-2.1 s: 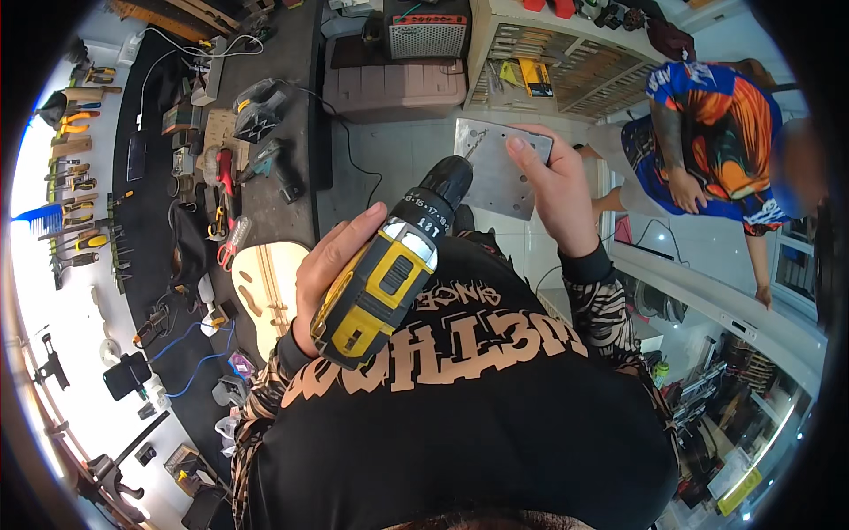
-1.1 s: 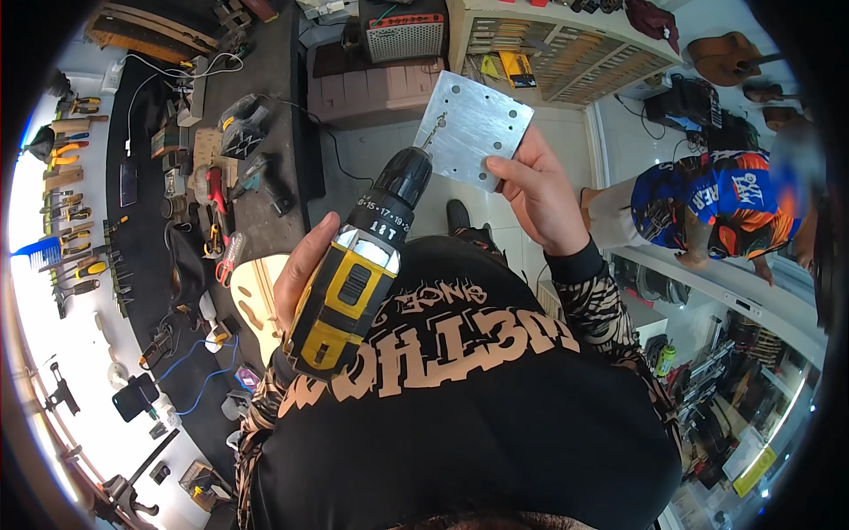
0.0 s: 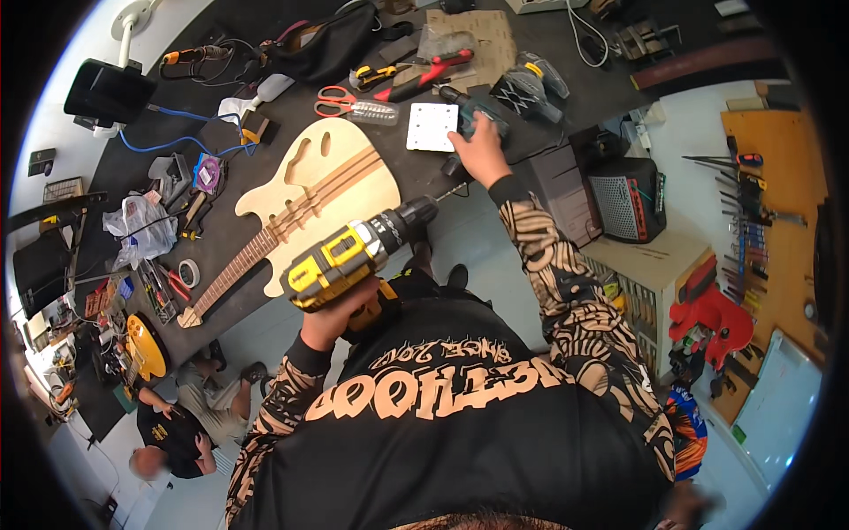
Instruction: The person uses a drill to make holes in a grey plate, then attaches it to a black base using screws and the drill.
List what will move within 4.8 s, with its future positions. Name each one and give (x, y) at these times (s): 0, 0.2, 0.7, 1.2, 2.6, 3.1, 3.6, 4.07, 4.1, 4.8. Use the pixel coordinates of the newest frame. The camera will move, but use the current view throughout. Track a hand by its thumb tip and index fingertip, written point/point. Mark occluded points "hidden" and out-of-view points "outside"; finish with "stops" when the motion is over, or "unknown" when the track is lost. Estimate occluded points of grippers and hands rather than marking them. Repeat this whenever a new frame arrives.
yellow and black cordless drill: (348, 256) (327, 230) (350, 203) (370, 178) (610, 87) (565, 101) (459, 162) (257, 236) (245, 237) (208, 191)
thin drill bit: (451, 192) (434, 176) (471, 179) (484, 153) (606, 16) (530, 52) hidden hidden hidden (445, 73)
left hand: (370, 287)/(366, 270) (344, 264)/(354, 254) (353, 244)/(366, 220) (378, 223)/(377, 202) (599, 105)/(578, 58) (552, 127)/(525, 74) (457, 190)/(405, 161) (271, 253)/(224, 230) (259, 256)/(214, 232) (215, 211)/(190, 181)
right hand: (449, 132)/(463, 120) (450, 149)/(440, 161) (492, 166)/(487, 179) (538, 157)/(536, 177) (601, 14)/(607, 33) (528, 53)/(541, 70) (465, 48)/(463, 46) (480, 22)/(477, 24) (484, 20)/(479, 21) (447, 75)/(433, 56)

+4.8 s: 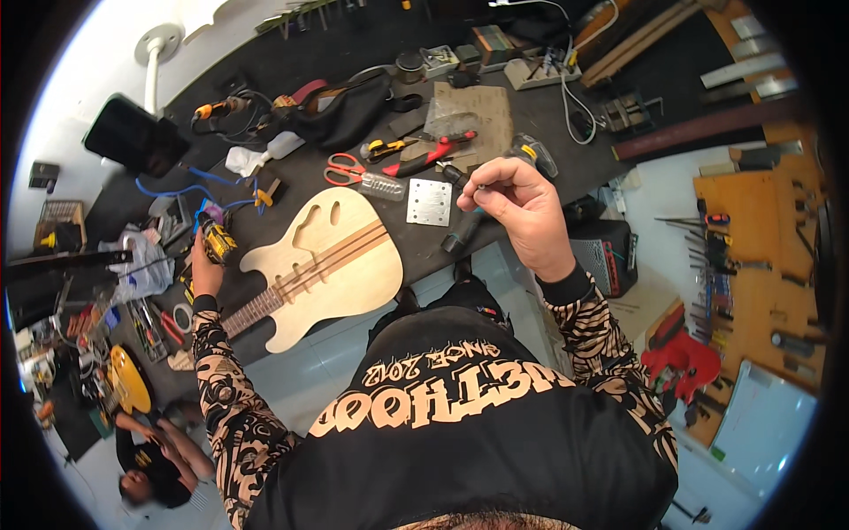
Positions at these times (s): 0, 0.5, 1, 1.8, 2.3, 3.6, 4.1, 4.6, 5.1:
thin drill bit: (479, 189) (495, 207) (517, 174) (486, 141) (472, 127) hidden hidden hidden hidden
clear acrylic square: (445, 112) (445, 112) (445, 112) (445, 112) (445, 112) (511, 93) (490, 156) (430, 344) (428, 429)
fluffy brush with red handle: (444, 132) (444, 132) (444, 132) (444, 132) (444, 132) (430, 96) (458, 116) stops
left hand: (220, 259)/(198, 224) (218, 240)/(199, 209) (220, 250)/(194, 234) (426, 230)/(393, 225) (412, 227)/(388, 215) (432, 101)/(435, 71) (442, 174)/(450, 139) (385, 378)/(361, 310) (402, 434)/(377, 397)
right hand: (480, 191)/(472, 173) (504, 212)/(499, 203) (531, 166)/(529, 166) (523, 131)/(522, 129) (476, 130)/(474, 123) (523, 96)/(514, 88) (505, 210)/(460, 165) (476, 372)/(414, 372) (371, 420)/(331, 431)

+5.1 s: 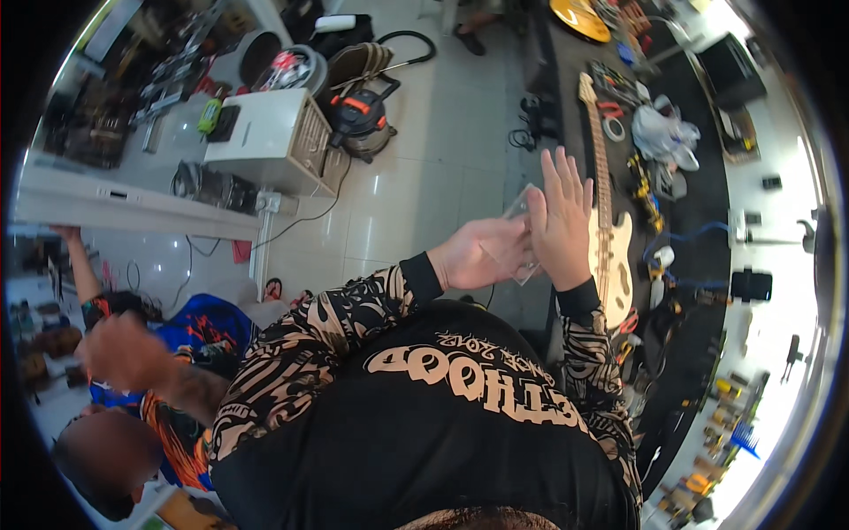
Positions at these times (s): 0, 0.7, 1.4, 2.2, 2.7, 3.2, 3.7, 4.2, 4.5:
clear acrylic square: (515, 238) (364, 178) (286, 298) (282, 458) (254, 442) (268, 465) stops
clear plastic drill bit case: (584, 308) (584, 308) (584, 308) (584, 308) (584, 308) (584, 308) (584, 308) (580, 310) (604, 321)
shallow clear tool drawer: hidden (294, 399) (294, 399) (310, 374) (290, 384) hidden hidden hidden hidden
left hand: (514, 210)/(553, 219) (349, 199)/(350, 190) (294, 320)/(288, 315) (304, 452)/(310, 465) (268, 435)/(286, 441) (290, 428)/(308, 433) (425, 313)/(435, 320) (559, 311)/(568, 331) (595, 315)/(615, 333)
right hand: (527, 194)/(544, 157) (369, 162)/(377, 174) (285, 278)/(289, 281) (331, 336)/(327, 336) (318, 369)/(317, 370) (311, 307)/(315, 306) (310, 346)/(311, 343) (443, 351)/(447, 352) (526, 362)/(541, 375)

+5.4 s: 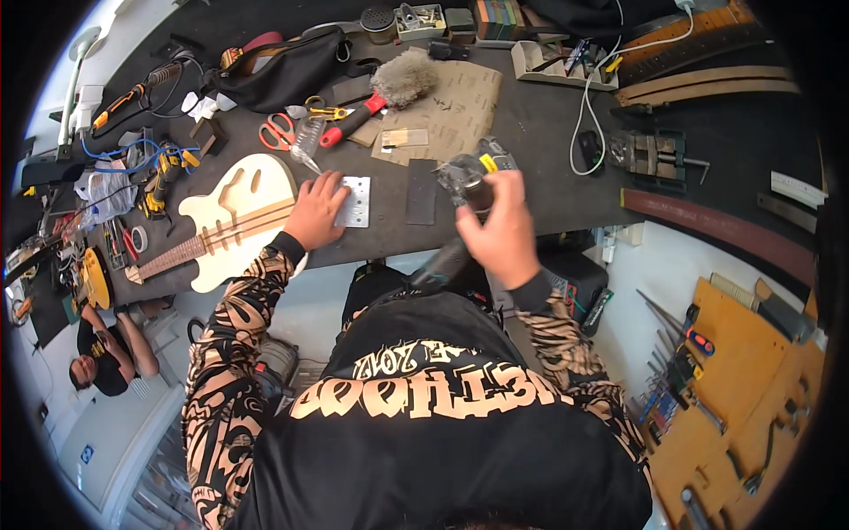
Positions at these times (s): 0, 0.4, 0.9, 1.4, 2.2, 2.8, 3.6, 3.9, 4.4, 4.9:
square metal plate with grey pad: (350, 201) (366, 206) (363, 251) (319, 302) (315, 249) (350, 241) (337, 258) (314, 259) (359, 211) (370, 202)
teal cordless drill: (471, 225) (567, 166) (561, 160) (571, 157) stops
black and grey palm sander: (474, 175) (474, 175) (474, 175) (475, 159) (403, 221) (400, 216) (391, 220) (391, 219) (390, 182) (405, 227)
left hand: (339, 227)/(347, 189) (364, 238)/(355, 197) (387, 275)/(342, 244) (276, 314)/(335, 258) (278, 248)/(280, 228) (328, 255)/(317, 235) (329, 280)/(313, 269) (312, 283)/(298, 275) (341, 225)/(325, 205) (351, 215)/(332, 196)
right hand: (465, 207)/(488, 180) (555, 151)/(563, 131) (534, 157)/(548, 137) (472, 182)/(486, 167) (431, 229)/(427, 221) (418, 237)/(412, 225) (420, 232)/(429, 232) (420, 231)/(422, 235) (398, 222)/(392, 217) (414, 218)/(409, 206)

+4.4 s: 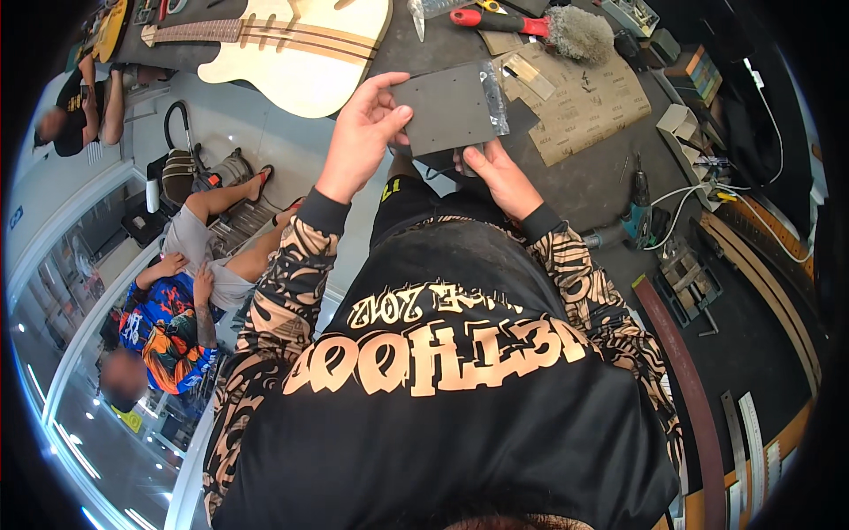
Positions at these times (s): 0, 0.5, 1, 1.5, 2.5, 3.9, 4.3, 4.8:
square metal plate with grey pad: (444, 110) (463, 111) (462, 108) (459, 111) (446, 121) stops
black and grey palm sander: (492, 106) (473, 158) (472, 157) (463, 165) stops
small screw: hidden hidden hidden hidden (527, 110) (490, 116) (485, 117) (481, 115)
left hand: (412, 108)/(408, 76) (430, 107)/(424, 74) (433, 111)/(419, 66) (447, 152)/(440, 63) (437, 162)/(444, 110) (444, 154)/(446, 107) (442, 154)/(444, 112) (441, 155)/(438, 118)
right hand: (466, 145)/(457, 132) (486, 155)/(483, 136) (480, 144)/(509, 99) (551, 103)/(562, 93) (532, 116)/(530, 106) (494, 120)/(500, 117) (487, 125)/(495, 119) (481, 121)/(493, 118)

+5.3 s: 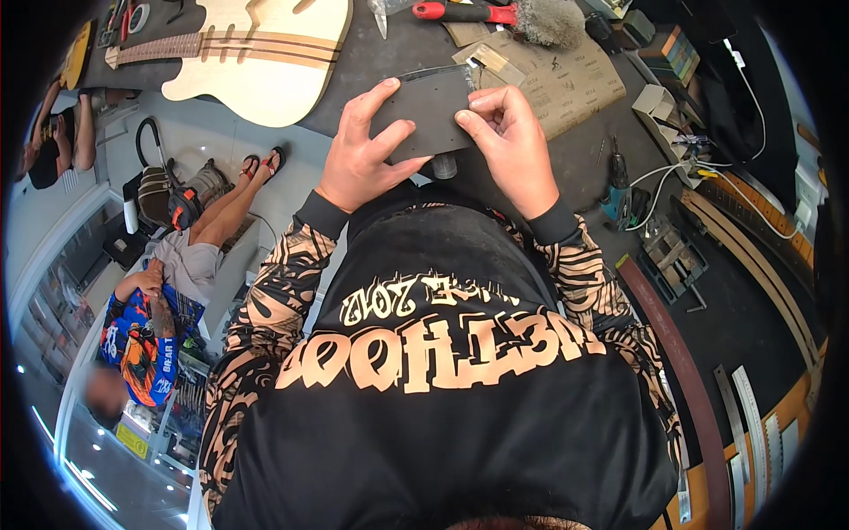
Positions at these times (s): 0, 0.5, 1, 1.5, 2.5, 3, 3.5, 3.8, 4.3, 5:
square metal plate with grey pad: (424, 117) (420, 115) (400, 140) (383, 102) (413, 133) (415, 137) (416, 141) (416, 140) (417, 148) (413, 153)
small screw: hidden hidden hidden hidden (439, 99) (429, 109) (434, 119) (432, 119) hidden hidden
left hand: (419, 154)/(408, 122) (416, 152)/(400, 99) (378, 128)/(377, 112) (339, 106)/(348, 86) (385, 106)/(399, 103) (394, 114)/(402, 112) (399, 120)/(404, 111) (397, 118)/(402, 111) (404, 131)/(405, 117) (408, 133)/(410, 118)
right hand: (460, 113)/(473, 107) (450, 125)/(456, 103) (446, 160)/(449, 133) (553, 72)/(566, 62) (450, 101)/(452, 90) (438, 116)/(440, 103) (437, 127)/(441, 118) (433, 127)/(442, 120) (434, 139)/(451, 133) (430, 147)/(430, 130)

